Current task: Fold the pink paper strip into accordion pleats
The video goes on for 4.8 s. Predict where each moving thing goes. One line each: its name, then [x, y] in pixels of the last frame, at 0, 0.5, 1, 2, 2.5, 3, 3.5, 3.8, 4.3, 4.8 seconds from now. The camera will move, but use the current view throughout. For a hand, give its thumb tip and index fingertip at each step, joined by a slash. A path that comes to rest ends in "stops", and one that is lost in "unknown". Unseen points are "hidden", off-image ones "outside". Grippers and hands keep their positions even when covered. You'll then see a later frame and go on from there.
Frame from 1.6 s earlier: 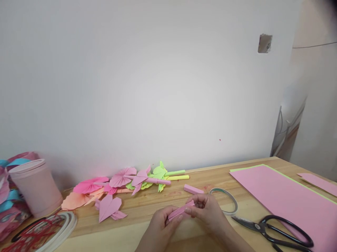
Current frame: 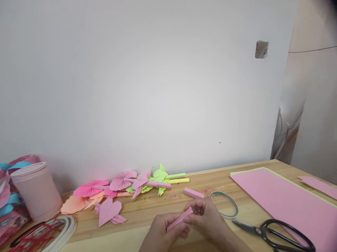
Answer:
pleated pink paper strip: [180, 219] [180, 219] [179, 220] [175, 211] [179, 211] [183, 202] [169, 204] [179, 220] [183, 218] [180, 217]
left hand: [188, 221]/[194, 228] [187, 219]/[193, 229] [187, 217]/[193, 226] [178, 210]/[174, 206] [174, 206]/[180, 206] [171, 203]/[172, 201] [168, 203]/[171, 205] [180, 210]/[185, 218] [184, 215]/[188, 203] [184, 213]/[188, 207]
right hand: [184, 219]/[185, 213] [184, 220]/[183, 209] [187, 212]/[186, 213] [183, 210]/[184, 212] [186, 208]/[187, 210] [191, 203]/[188, 210] [184, 215]/[178, 214] [188, 204]/[184, 205] [183, 213]/[182, 213] [185, 209]/[186, 208]

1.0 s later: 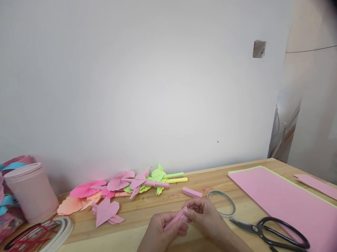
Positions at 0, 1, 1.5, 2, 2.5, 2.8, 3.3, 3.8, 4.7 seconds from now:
pleated pink paper strip: [176, 219] [173, 211] [177, 211] [180, 201] [167, 204] [176, 219] [180, 217] [177, 217] [176, 223]
left hand: [185, 216]/[190, 225] [176, 210]/[172, 206] [172, 206]/[178, 205] [168, 202]/[169, 201] [166, 202]/[168, 204] [178, 209]/[182, 218] [181, 214]/[186, 202] [181, 213]/[186, 206] [184, 220]/[190, 215]
right hand: [185, 212]/[183, 213] [180, 209]/[181, 212] [184, 207]/[184, 210] [189, 202]/[185, 209] [182, 214]/[176, 214] [186, 203]/[182, 204] [180, 212]/[180, 212] [182, 208]/[184, 208] [181, 215]/[181, 213]

